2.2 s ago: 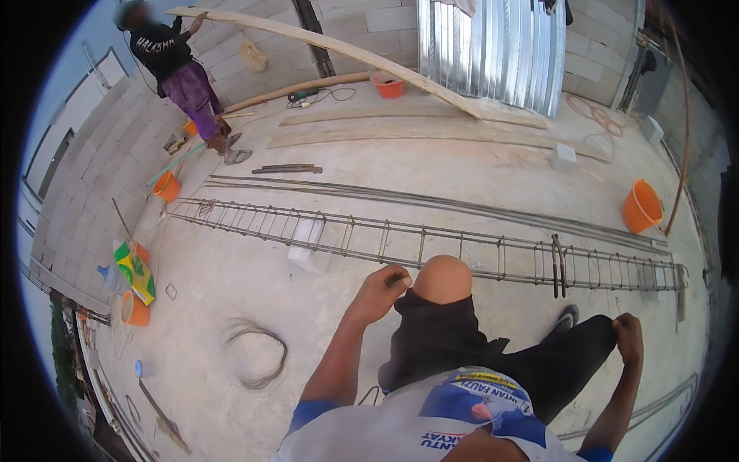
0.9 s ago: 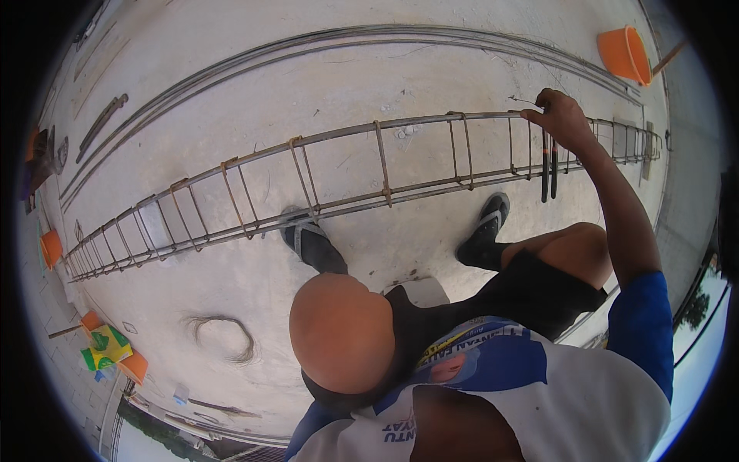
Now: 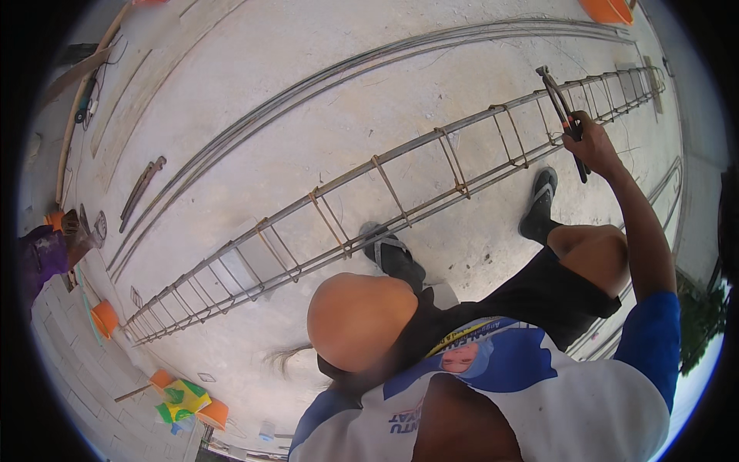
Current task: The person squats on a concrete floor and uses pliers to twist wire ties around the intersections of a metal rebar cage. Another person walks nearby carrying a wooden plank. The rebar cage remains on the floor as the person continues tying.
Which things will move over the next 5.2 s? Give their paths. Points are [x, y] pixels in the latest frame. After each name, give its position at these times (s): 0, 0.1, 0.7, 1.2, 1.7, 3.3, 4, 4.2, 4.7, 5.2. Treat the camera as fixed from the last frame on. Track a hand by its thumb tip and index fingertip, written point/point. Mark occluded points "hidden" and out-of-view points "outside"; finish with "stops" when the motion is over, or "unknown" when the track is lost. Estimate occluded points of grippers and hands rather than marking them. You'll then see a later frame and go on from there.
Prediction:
long black pliers with orange bands: [563, 118] [540, 120] [525, 144] [544, 130] [564, 152] [551, 179] [541, 154] [527, 132] stops
short piece of thin tie wire: [555, 141] [534, 136] [528, 152] [520, 173] [541, 207] [495, 229] [486, 141] [513, 137] [485, 189] [449, 172]
left hand: [373, 287]/[374, 289] [370, 289]/[371, 291] [281, 278]/[274, 266] [518, 191]/[505, 173] [531, 211]/[524, 203] [481, 246]/[480, 228] [441, 205]/[419, 157] [435, 195]/[407, 151] [437, 169]/[420, 157] [453, 176]/[443, 161]
right hand: [566, 135]/[571, 118] [548, 138]/[553, 122] [534, 152]/[537, 150] [540, 175]/[542, 175] [558, 223]/[552, 216] [517, 236]/[505, 221] [508, 182]/[495, 161] [518, 169]/[509, 153] [487, 209]/[481, 199] [462, 192]/[454, 177]

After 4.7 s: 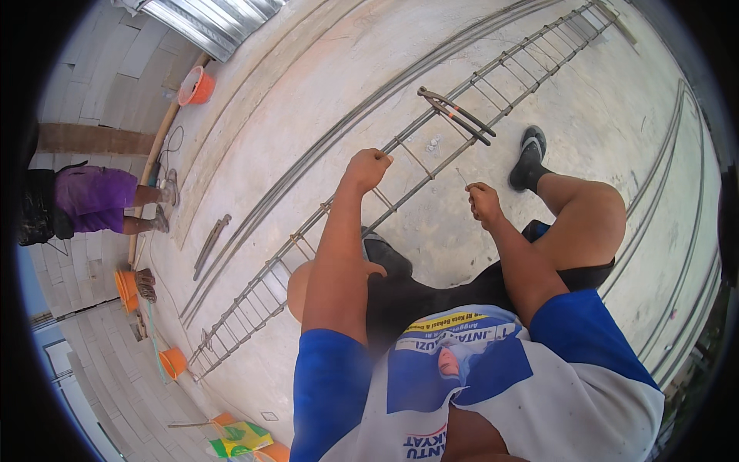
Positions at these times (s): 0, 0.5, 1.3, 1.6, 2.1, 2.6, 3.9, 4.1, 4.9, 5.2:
short piece of thin tie wire: [462, 177] [428, 174] [427, 175] [432, 174] [427, 175] stops
left hand: [392, 162]/[385, 162] [418, 169]/[411, 163] [425, 163]/[421, 165] [431, 167]/[428, 170] [425, 167]/[426, 169] [430, 180]/[426, 178] [426, 184]/[425, 181] [425, 186]/[422, 180] [423, 180]/[425, 188] [423, 182]/[426, 180]
right hand: [470, 191]/[464, 187] [444, 185]/[436, 177] [431, 180]/[433, 183] [433, 179]/[434, 181] [431, 179]/[433, 180] [435, 180]/[434, 181] [436, 180]/[435, 181] [435, 180]/[435, 181] [437, 183]/[437, 184] [433, 183]/[438, 187]

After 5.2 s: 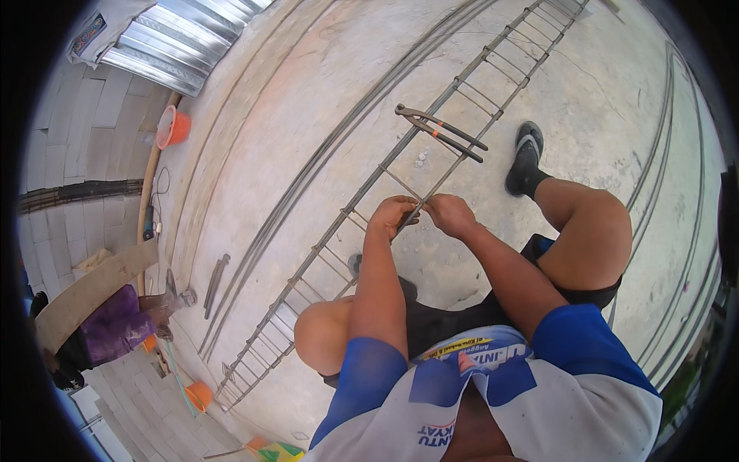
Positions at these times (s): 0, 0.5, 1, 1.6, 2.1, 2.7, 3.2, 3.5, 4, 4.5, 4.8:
long black pliers with orange bands: [441, 131] [441, 131] [441, 131] [441, 131] [441, 131] [441, 131] [441, 131] [441, 131] [440, 123] [479, 199] [476, 207]
short piece of thin tie wire: [420, 203] [422, 201] [422, 201] [423, 192] [428, 188] [438, 201] [435, 189] [433, 198] [445, 217] [438, 201] [440, 198]
left hand: [415, 207]/[417, 204] [414, 196]/[415, 186] [415, 194]/[407, 184] [419, 199]/[411, 188] [426, 192]/[425, 189] [430, 195]/[428, 194] [432, 194]/[431, 194] [431, 194]/[430, 196] [425, 210]/[430, 215] [441, 209]/[444, 206] [451, 215]/[446, 206]
right hand: [426, 207]/[432, 209] [428, 208]/[433, 211] [427, 206]/[431, 208] [427, 200]/[434, 193] [430, 189]/[438, 187] [449, 212]/[452, 211] [440, 188]/[448, 186] [435, 217]/[440, 214] [449, 138]/[456, 119] [490, 211]/[481, 195] [497, 220]/[478, 186]

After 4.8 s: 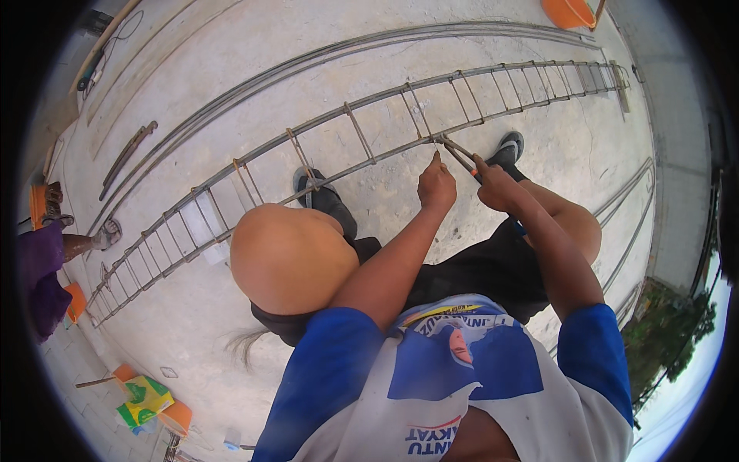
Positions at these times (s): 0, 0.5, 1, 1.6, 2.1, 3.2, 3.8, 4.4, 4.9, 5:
long black pliers with orange bands: [475, 167] [473, 164] [470, 171] [479, 142] [457, 105] [482, 161] [485, 173] [474, 171] [478, 156] [477, 156]
left hand: [442, 166]/[436, 156] [446, 171]/[438, 151] [428, 161]/[430, 151] [471, 149]/[469, 139] [456, 122]/[451, 114] [477, 164]/[478, 157] [483, 173]/[489, 162] [458, 159]/[466, 135] [491, 165]/[495, 151] [495, 166]/[498, 156]
right hand: [487, 188]/[479, 153] [468, 178]/[476, 153] [471, 180]/[476, 178] [504, 149]/[502, 132] [469, 92]/[476, 92] [505, 175]/[508, 168] [494, 196]/[498, 197] [497, 192]/[504, 186] [507, 173]/[512, 162] [509, 179]/[512, 170]

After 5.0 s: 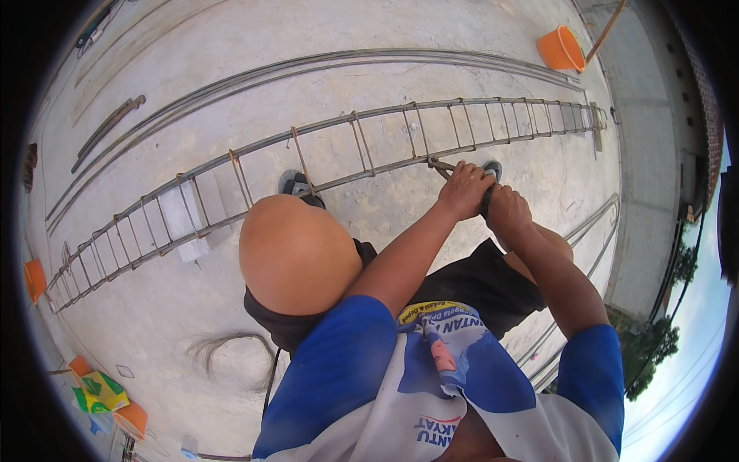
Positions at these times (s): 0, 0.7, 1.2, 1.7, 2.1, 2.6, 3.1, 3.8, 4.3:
long black pliers with orange bands: [469, 181] [466, 188] [439, 204] [442, 203] [445, 200] [440, 206] [437, 214] [456, 154] [457, 136]
short piece of thin tie wire: hidden hidden [413, 160] [416, 161] [418, 165] [418, 161] [418, 162] [440, 156] [423, 151]
left hand: [483, 192]/[486, 183] [472, 198]/[474, 189] [414, 175]/[412, 177] [413, 174]/[409, 176] [418, 181]/[415, 182] [418, 174]/[415, 176] [412, 161]/[408, 163] [446, 165]/[442, 163] [417, 125]/[421, 124]
right hand: [494, 205]/[498, 197] [479, 214]/[481, 212] [444, 235]/[437, 231] [448, 231]/[446, 232] [451, 228]/[453, 231] [444, 223]/[438, 238] [446, 240]/[439, 237] [456, 180]/[468, 182] [427, 167]/[417, 165]

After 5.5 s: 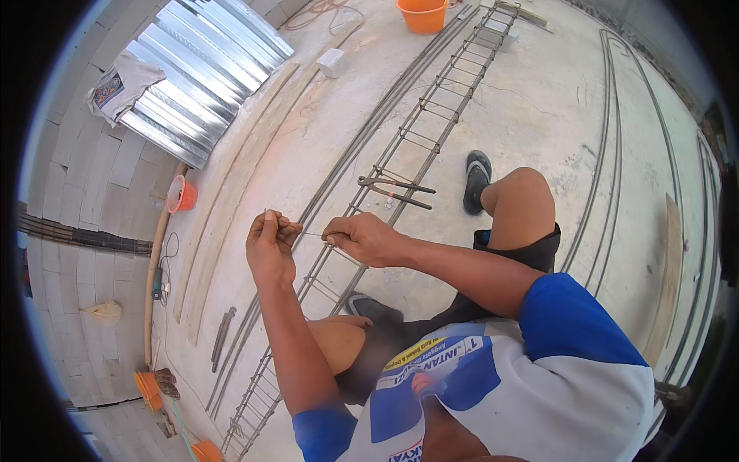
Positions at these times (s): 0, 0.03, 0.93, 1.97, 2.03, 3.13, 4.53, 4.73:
short piece of thin tie wire: [309, 233] [308, 230] [358, 205] [362, 205] [362, 205] [358, 195] [364, 203] [362, 204]
left hand: [272, 211]/[279, 215] [268, 209]/[275, 213] [349, 205]/[352, 212] [352, 196]/[355, 200] [352, 196]/[356, 199] [362, 208]/[362, 204] [367, 210]/[369, 215] [366, 211]/[369, 213]
right hand: [330, 240]/[330, 236] [329, 236]/[329, 233] [377, 205]/[380, 206] [376, 208]/[374, 207] [375, 208]/[374, 207] [362, 192]/[364, 193] stops

